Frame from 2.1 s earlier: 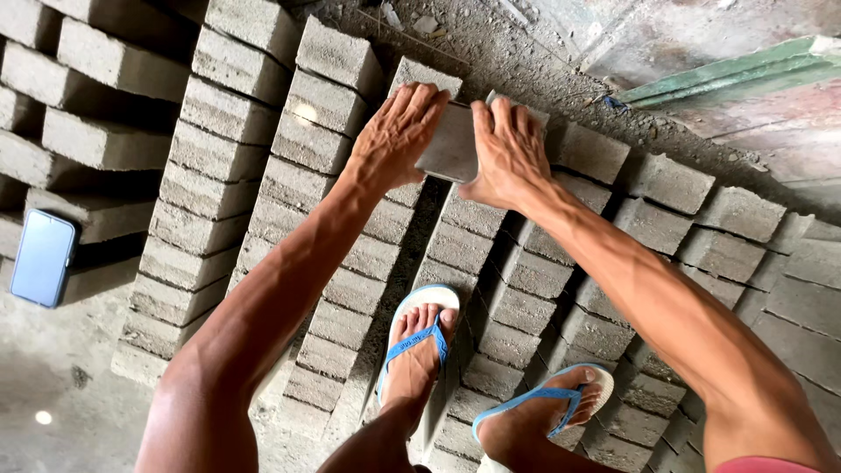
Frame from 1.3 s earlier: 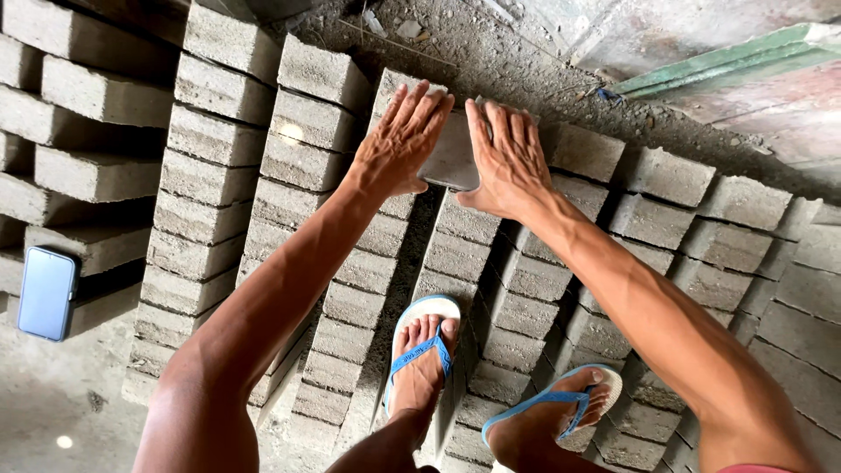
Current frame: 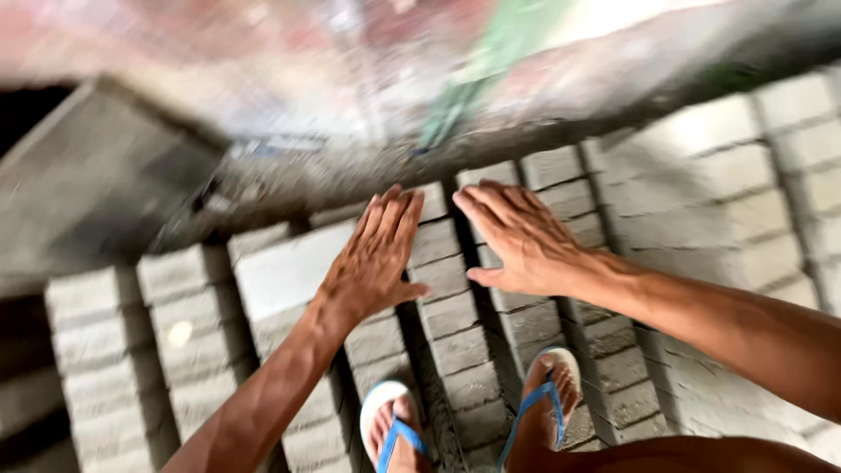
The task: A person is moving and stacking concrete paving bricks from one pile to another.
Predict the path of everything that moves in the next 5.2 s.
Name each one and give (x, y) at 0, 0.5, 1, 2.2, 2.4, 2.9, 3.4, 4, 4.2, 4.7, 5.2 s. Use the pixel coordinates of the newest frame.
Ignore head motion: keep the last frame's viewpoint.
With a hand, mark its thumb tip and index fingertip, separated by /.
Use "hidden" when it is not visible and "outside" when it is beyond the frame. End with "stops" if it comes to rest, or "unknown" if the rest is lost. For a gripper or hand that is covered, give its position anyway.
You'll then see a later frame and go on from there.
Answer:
grey concrete paving brick: hidden hidden (743, 173) (684, 141) (679, 146) (678, 111) (631, 139) (408, 368) (346, 320) (281, 269) (286, 265)
left hand: (423, 297)/(424, 195) (575, 280)/(639, 189) (604, 289)/(655, 189) (730, 152)/(712, 96) (733, 151)/(702, 98) (730, 89)/(698, 55) (629, 171)/(668, 93) (365, 414)/(406, 368) (324, 403)/(272, 340) (260, 320)/(197, 286) (269, 329)/(190, 289)
right hand: (473, 276)/(454, 192) (618, 258)/(653, 196) (644, 231)/(692, 164) (703, 172)/(753, 122) (711, 172)/(759, 126) (695, 171)/(773, 119) (706, 181)/(750, 107) (465, 412)/(388, 322) (372, 381)/(337, 287) (305, 313)/(262, 232) (320, 323)/(291, 223)

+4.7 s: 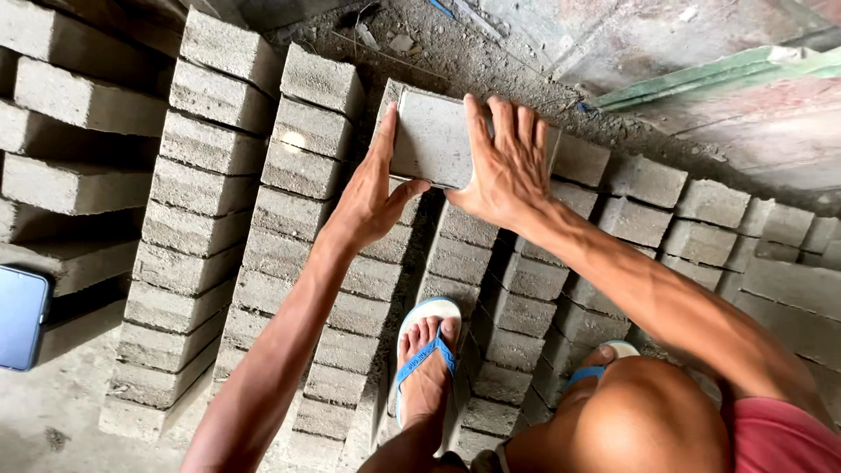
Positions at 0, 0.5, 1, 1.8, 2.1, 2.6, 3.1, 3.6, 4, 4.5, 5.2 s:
grey concrete paving brick: outside outside outside outside outside outside (837, 263) (829, 352) (586, 316) (479, 148) (469, 134)
left hand: (429, 180)/(389, 108) (442, 196)/(392, 107) (740, 316)/(801, 211) outside outside outside outside outside (565, 335)/(631, 332) (398, 193)/(392, 121) (398, 162)/(385, 99)
right hand: (447, 197)/(476, 92) (476, 218)/(527, 103) (749, 308)/outside outside outside outside outside outside (629, 404)/(632, 248) (485, 216)/(501, 94) (475, 193)/(485, 84)

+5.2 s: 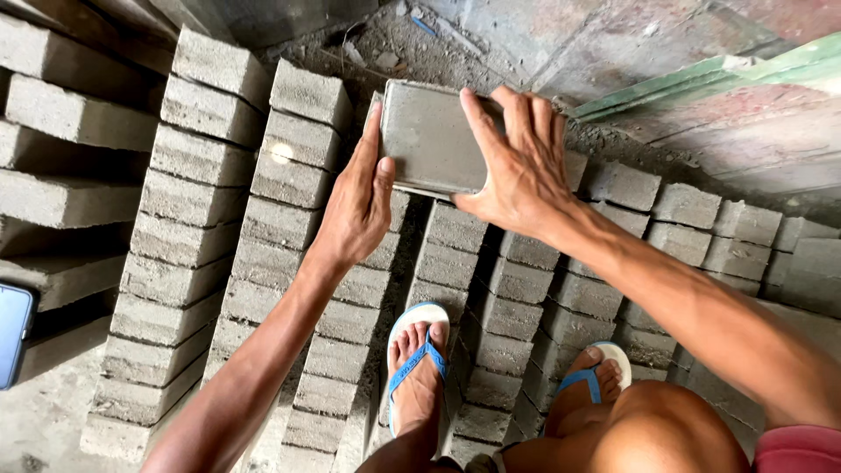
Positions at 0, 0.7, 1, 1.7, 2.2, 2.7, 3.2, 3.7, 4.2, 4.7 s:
grey concrete paving brick: (827, 345) (827, 345) (827, 345) (830, 328) outside (824, 320) outside (504, 315) (413, 250) (412, 238)
left hand: (390, 163)/(376, 105) (806, 338)/outside outside (840, 339)/outside outside (813, 348)/outside outside (432, 337)/(483, 297) (374, 262)/(356, 227) (371, 244)/(356, 214)
right hand: (465, 197)/(470, 91) (769, 319)/(823, 278) outside (808, 343)/(838, 308) outside outside outside/(815, 313) (529, 384)/(533, 275) (422, 293)/(434, 219) (423, 273)/(426, 206)

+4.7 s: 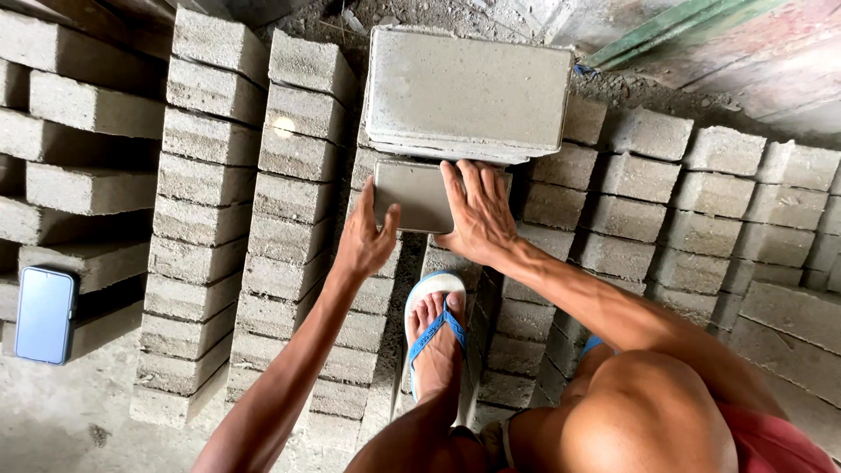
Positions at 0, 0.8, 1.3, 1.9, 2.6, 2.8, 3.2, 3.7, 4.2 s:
left hand: (392, 205)/(375, 177) (391, 187)/(367, 168) (393, 186)/(369, 164) (683, 296)/(643, 279) outside outside outside outside outside
right hand: (447, 235)/(446, 164) (482, 226)/(505, 197) (483, 222)/(508, 190) (712, 296)/(716, 245) outside outside outside outside outside

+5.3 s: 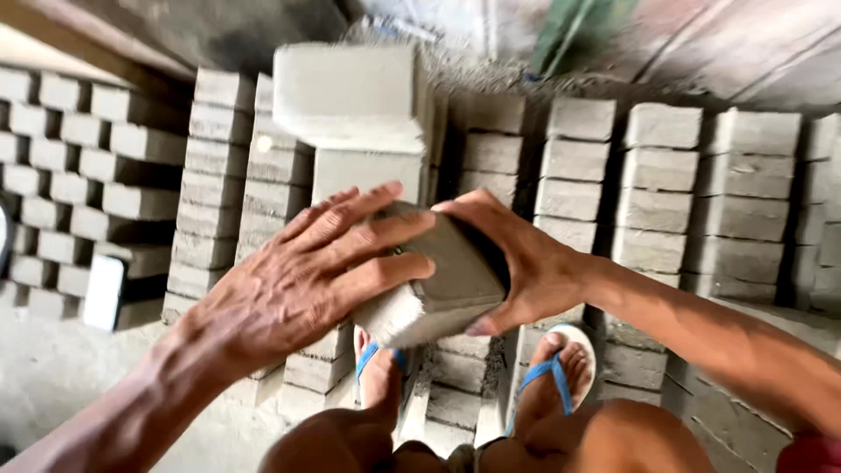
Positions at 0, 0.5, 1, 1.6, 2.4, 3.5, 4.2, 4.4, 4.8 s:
grey concrete paving brick: (427, 276) (356, 188) (359, 174) (368, 176) (362, 167) stops
grey concrete paving brick: hidden hidden hidden hidden (756, 302) outside (819, 301) (772, 310) (527, 327)
left hand: (341, 307)/(428, 258) (303, 219)/(292, 181) (307, 187)/(290, 154) (307, 162)/(305, 141) (438, 207)/(446, 173) outside (766, 329)/(818, 260) (701, 321)/(814, 274) (476, 274)/(552, 307)
right hand: (476, 342)/(434, 223) (373, 235)/(363, 159) (375, 214)/(365, 140) (429, 138)/(429, 140) (559, 197)/(570, 173) (827, 325)/outside (827, 347)/outside (791, 349)/outside (545, 340)/(523, 216)

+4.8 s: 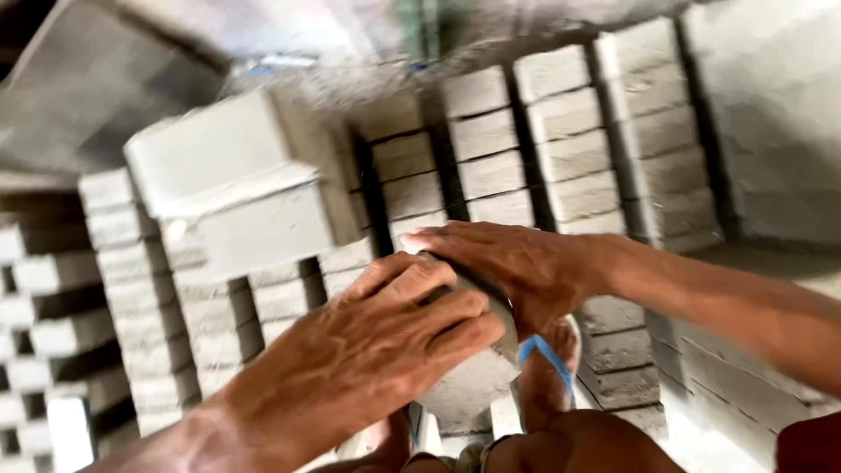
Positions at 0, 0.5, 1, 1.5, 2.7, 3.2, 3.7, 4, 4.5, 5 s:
grey concrete paving brick: (460, 355) (275, 274) (248, 237) (260, 220) stops
grey concrete paving brick: hidden hidden hidden hidden hidden hidden (787, 285) (787, 285) (787, 285) (794, 250)
left hand: (385, 324)/(468, 333) (159, 319)/(133, 278) (192, 272)/(170, 239) (148, 228)/(158, 192) (145, 238)/(176, 202) (127, 246)/(110, 213) (433, 279)/(446, 268) (586, 334)/(551, 323) (780, 280)/(750, 277) (816, 274)/(790, 229)
right hand: (498, 345)/(422, 238) (318, 315)/(261, 233) (298, 270)/(243, 198) (275, 111)/(312, 69) (296, 124)/(335, 106) (310, 118)/(342, 106) (537, 200)/(531, 196) (580, 287)/(589, 265) (780, 312)/outside (807, 270)/outside

